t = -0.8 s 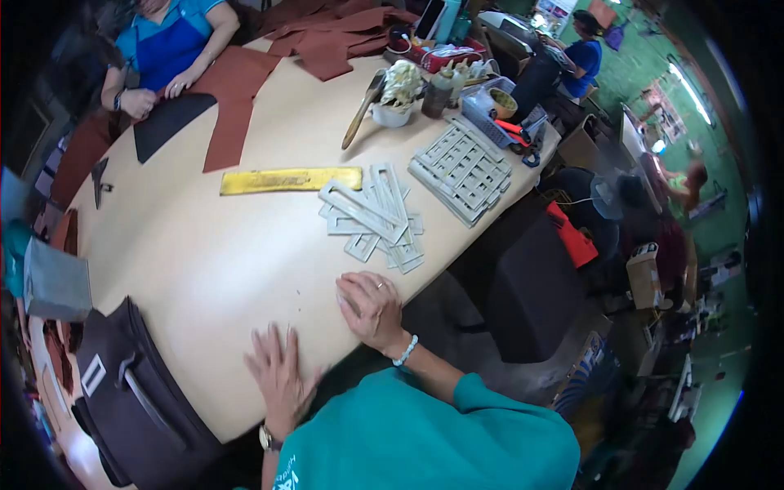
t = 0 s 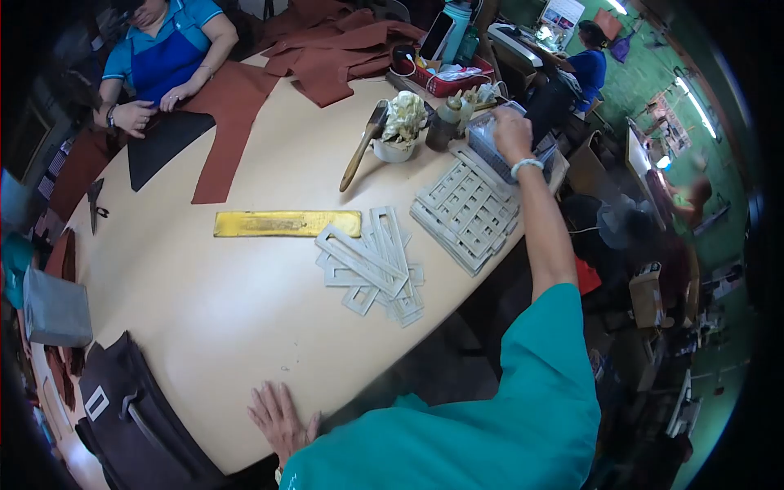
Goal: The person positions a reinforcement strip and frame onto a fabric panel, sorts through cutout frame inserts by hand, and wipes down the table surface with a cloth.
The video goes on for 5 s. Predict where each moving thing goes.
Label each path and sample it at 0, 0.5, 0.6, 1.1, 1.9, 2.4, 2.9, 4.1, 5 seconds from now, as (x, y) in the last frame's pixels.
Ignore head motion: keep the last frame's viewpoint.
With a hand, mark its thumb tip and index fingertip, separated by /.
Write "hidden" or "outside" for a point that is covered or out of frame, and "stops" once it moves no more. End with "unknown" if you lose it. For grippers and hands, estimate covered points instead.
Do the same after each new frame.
small white wiping cloth: hidden hidden hidden hidden (298, 361) (293, 380) (299, 374) (273, 334) (244, 345)
left hand: (320, 414)/(280, 388) (302, 400)/(281, 379) (303, 402)/(281, 382) (304, 408)/(282, 387) (290, 426)/(249, 413) (253, 434)/(215, 424) (262, 430)/(225, 413) (270, 433)/(233, 412) (269, 435)/(231, 415)
right hand: (496, 122)/(492, 114) (512, 92)/(508, 93) (508, 97)/(508, 97) (511, 96)/(519, 96) (303, 373)/(287, 360) (293, 375)/(281, 348) (306, 398)/(295, 369) (277, 345)/(265, 326) (250, 357)/(241, 338)

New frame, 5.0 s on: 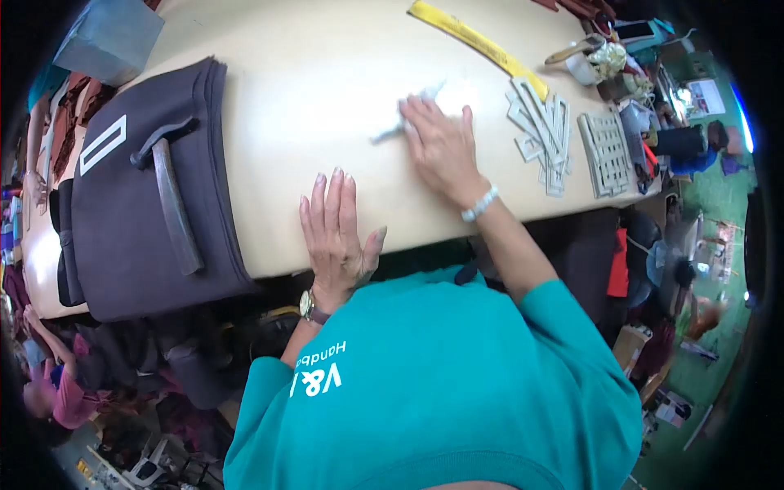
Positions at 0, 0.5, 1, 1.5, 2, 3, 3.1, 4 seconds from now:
small white wiping cloth: (408, 114) (471, 150) (414, 158) (428, 161) (306, 229) (240, 76) (249, 85) (239, 77)
right hand: (410, 129)/(405, 105) (462, 167)/(456, 144) (417, 179)/(407, 153) (431, 178)/(421, 149) (327, 267)/(298, 228) (237, 97)/(238, 71) (249, 106)/(246, 81) (234, 109)/(231, 81)

